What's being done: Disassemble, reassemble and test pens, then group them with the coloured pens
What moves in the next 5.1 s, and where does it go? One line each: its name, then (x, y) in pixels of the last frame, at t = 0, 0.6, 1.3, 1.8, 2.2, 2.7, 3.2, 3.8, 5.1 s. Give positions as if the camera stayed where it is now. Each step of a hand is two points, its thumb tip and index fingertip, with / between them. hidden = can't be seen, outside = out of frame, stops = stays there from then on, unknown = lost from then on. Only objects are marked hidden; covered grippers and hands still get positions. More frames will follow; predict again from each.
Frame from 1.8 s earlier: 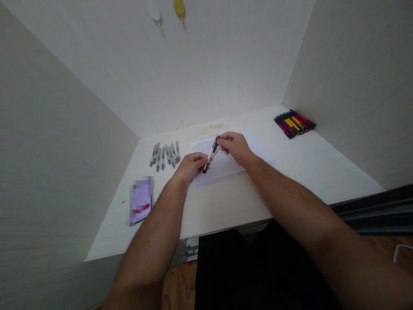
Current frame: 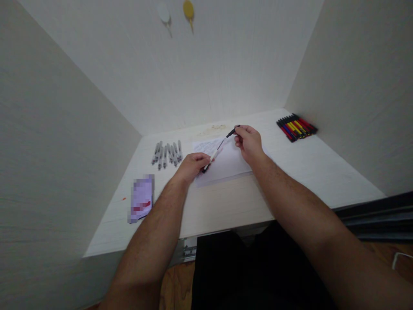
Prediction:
black pen tip with refill: (231, 133) (230, 134) (223, 141) hidden hidden hidden hidden hidden hidden
right hand: (235, 128)/(237, 129) (233, 130)/(234, 131) (225, 136)/(227, 136) (222, 139)/(225, 139) (222, 139)/(224, 141) (221, 141)/(221, 140) (220, 140)/(226, 143) (223, 138)/(222, 138) (223, 142)/(224, 142)

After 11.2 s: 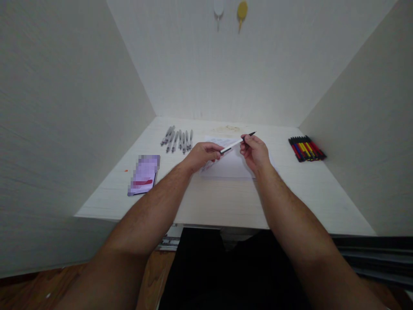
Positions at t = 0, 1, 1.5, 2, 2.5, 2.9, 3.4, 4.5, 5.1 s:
white pen with black ends: (235, 144) (234, 144) (236, 147) (237, 150) (242, 140) (228, 153) stops
left hand: (222, 157)/(224, 151) (222, 157)/(225, 152) (210, 159)/(214, 157) stops
right hand: (244, 135)/(243, 138) (240, 138)/(240, 137) (241, 137)/(242, 137) (238, 140)/(242, 132) (230, 145)/(228, 145) (216, 162)/(216, 162) stops

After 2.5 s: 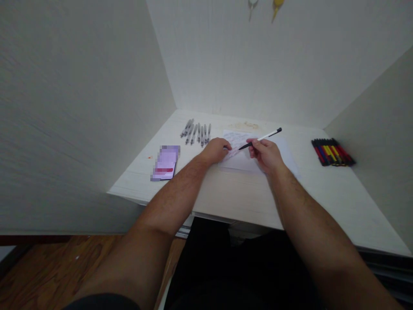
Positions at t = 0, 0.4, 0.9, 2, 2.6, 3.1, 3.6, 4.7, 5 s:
white pen with black ends: (264, 137) (247, 149) (245, 150) (246, 149) (247, 150) (247, 150) (244, 151) (248, 148) (247, 148)
right hand: (251, 140)/(248, 141) (234, 157)/(234, 157) stops

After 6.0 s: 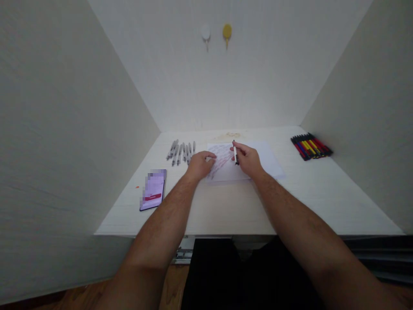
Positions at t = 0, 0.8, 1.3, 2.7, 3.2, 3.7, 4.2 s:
white pen with black ends: (236, 153) (229, 154) (230, 155) (234, 149) (232, 148) (237, 147) (256, 130)
left hand: (213, 160)/(216, 158) (226, 163)/(225, 162) (226, 161)/(228, 162) (222, 161)/(222, 160) (225, 163)/(222, 160) (215, 160)/(215, 159) (217, 162)/(216, 162)
right hand: (235, 150)/(231, 143) (232, 150)/(237, 147) (230, 155)/(232, 152) (230, 154)/(232, 153) (226, 160)/(228, 160) (230, 159)/(231, 158) (252, 144)/(252, 143)

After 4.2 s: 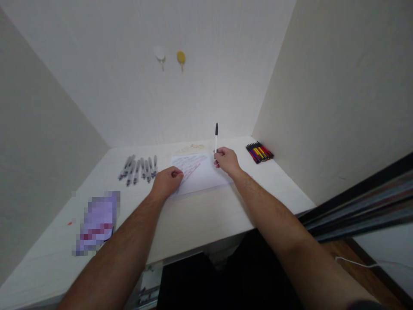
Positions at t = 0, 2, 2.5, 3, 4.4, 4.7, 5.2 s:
white pen with black ends: (216, 143) (262, 151) (262, 151) (262, 151) (259, 154) stops
left hand: (182, 175)/(182, 176) (182, 175)/(182, 176) (182, 175)/(182, 176) (182, 175)/(182, 176) (185, 181)/(186, 179) (165, 172)/(167, 171) (157, 176)/(157, 173)
right hand: (214, 155)/(214, 154) (271, 155)/(272, 155) (270, 154)/(271, 155) (270, 155)/(270, 155) (203, 168)/(204, 170) stops

